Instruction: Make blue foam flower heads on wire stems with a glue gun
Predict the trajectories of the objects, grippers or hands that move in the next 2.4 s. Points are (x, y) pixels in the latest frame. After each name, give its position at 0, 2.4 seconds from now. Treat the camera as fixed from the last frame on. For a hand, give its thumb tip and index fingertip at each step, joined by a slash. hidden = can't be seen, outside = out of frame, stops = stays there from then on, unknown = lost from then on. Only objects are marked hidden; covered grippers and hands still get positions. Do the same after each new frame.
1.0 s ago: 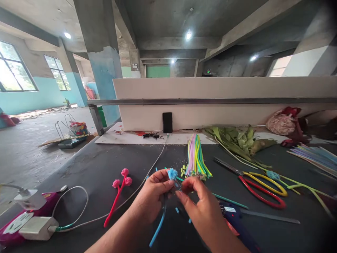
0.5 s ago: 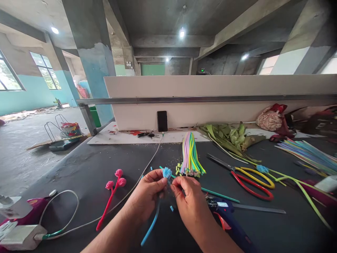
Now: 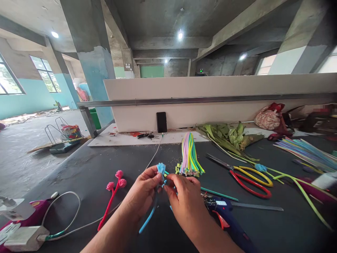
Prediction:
left hand: (163, 175)/(164, 171) (167, 179)/(162, 182)

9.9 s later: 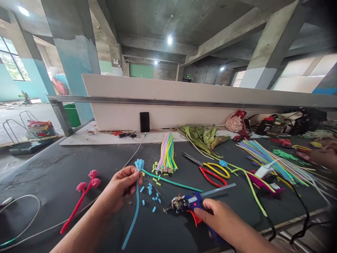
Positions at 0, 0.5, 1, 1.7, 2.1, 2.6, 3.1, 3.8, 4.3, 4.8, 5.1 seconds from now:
blue foam flower with blue stem: (140, 166) (139, 166) (106, 152) (128, 159) (129, 159) (130, 162) (131, 162) (130, 160) (133, 162) (131, 163) (135, 166)
dark blue glue gun with red trigger: (194, 203) (180, 207) (160, 213) stops
left hand: (140, 172)/(137, 179) (140, 171)/(137, 177) (106, 159)/(103, 162) (128, 165)/(125, 170) (130, 165)/(126, 170) (132, 168)/(128, 173) (132, 168)/(128, 173) (130, 164)/(125, 175) (131, 166)/(127, 178) (129, 167)/(129, 176) (132, 171)/(133, 178)
right hand: (193, 207)/(204, 219) (170, 198)/(167, 204) (150, 180)/(147, 182) (144, 159)/(143, 158) (137, 159)/(137, 161) (135, 159)/(134, 162) (138, 158)/(136, 161) (138, 153)/(137, 149) (136, 164)/(130, 156) (139, 163)/(138, 156) (133, 172)/(132, 162)

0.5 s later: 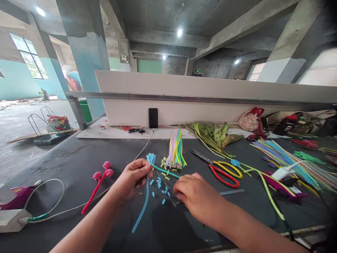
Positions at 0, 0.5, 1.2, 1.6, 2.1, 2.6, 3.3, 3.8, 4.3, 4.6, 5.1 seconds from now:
blue foam flower with blue stem: (151, 160) (120, 145) (141, 153) (142, 153) (143, 155) (143, 156) (143, 154) (145, 156) (144, 157) (147, 160) (147, 159)
dark blue glue gun with red trigger: (194, 201) (176, 204) stops
left hand: (151, 165)/(148, 171) (121, 152)/(118, 155) (141, 158)/(138, 163) (142, 159)/(138, 163) (145, 162)/(140, 166) (145, 162)/(141, 166) (143, 157)/(138, 168) (144, 159)/(140, 171) (142, 160)/(142, 169) (145, 164)/(145, 171) (144, 164)/(144, 163)
right hand: (181, 193)/(178, 198) (160, 174)/(157, 177) (156, 154)/(154, 152) (150, 153)/(150, 155) (148, 153)/(147, 156) (150, 152)/(148, 155) (151, 148)/(149, 144) (148, 158)/(142, 150) (152, 157)/(150, 150) (146, 165)/(145, 156) (147, 165)/(146, 157)

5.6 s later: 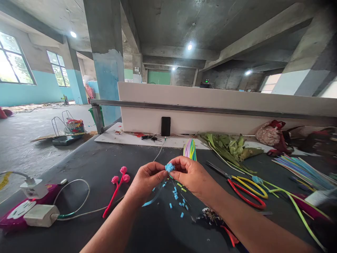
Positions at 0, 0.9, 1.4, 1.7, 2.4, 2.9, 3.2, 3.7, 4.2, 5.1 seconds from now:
dark blue glue gun with red trigger: (216, 220) (216, 220) (216, 220) (216, 220) (216, 220) (239, 221) (242, 220) hidden hidden hidden
left hand: (168, 172)/(165, 174) (170, 174)/(166, 180) (172, 175)/(170, 178) (171, 175)/(169, 177) (166, 170)/(170, 173) (172, 176)/(168, 179) (171, 175)/(166, 180) (174, 177)/(168, 181) stops
right hand: (170, 172)/(168, 167) (176, 179)/(169, 173) (173, 176)/(171, 172) (170, 174)/(169, 171) (242, 224)/(243, 222) (227, 229)/(232, 235) (229, 225)/(238, 236) (248, 215)/(237, 207) (228, 208)/(221, 230) (225, 209)/(217, 227)

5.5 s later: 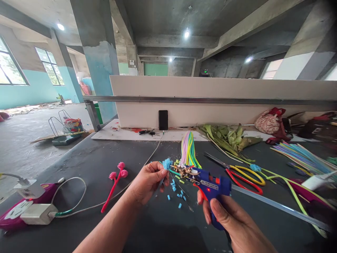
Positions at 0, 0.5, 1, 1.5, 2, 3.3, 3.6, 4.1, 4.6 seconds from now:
blue foam flower with blue stem: (166, 165) (167, 165) (166, 165) (167, 164) (166, 164) (168, 164) (171, 167) (197, 197) (197, 192)
dark blue glue gun with red trigger: (211, 185) (210, 186) (212, 185) (213, 185) (213, 187) (218, 188) (220, 194) stops
left hand: (169, 171)/(164, 175) (169, 169)/(163, 174) (168, 169)/(163, 174) (168, 168)/(163, 173) (169, 169)/(163, 173) (166, 169)/(164, 174) (170, 171)/(166, 175) (188, 201)/(185, 199) (193, 198)/(186, 194)
right hand: (212, 197)/(208, 214) (213, 200)/(202, 208) (215, 196)/(206, 210) (215, 197)/(204, 205) (216, 199)/(208, 215) (218, 191)/(225, 206) (220, 190)/(223, 196) (206, 214)/(198, 182) (202, 206)/(194, 180)

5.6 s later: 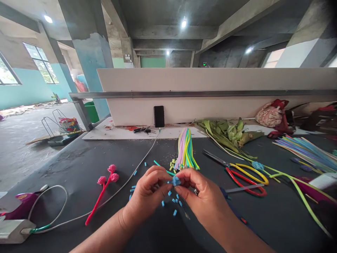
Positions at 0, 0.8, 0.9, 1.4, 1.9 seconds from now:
blue foam flower with blue stem: (175, 181) (171, 181) (173, 182) (171, 179) (157, 169)
left hand: (170, 187)/(171, 183) (169, 182)/(167, 182) (169, 183)/(168, 184) (170, 182)/(170, 180) (159, 169)/(157, 174)
right hand: (177, 187)/(175, 183) (177, 187)/(173, 174) (176, 186)/(172, 174) (173, 182)/(171, 178) (219, 161)/(215, 159)

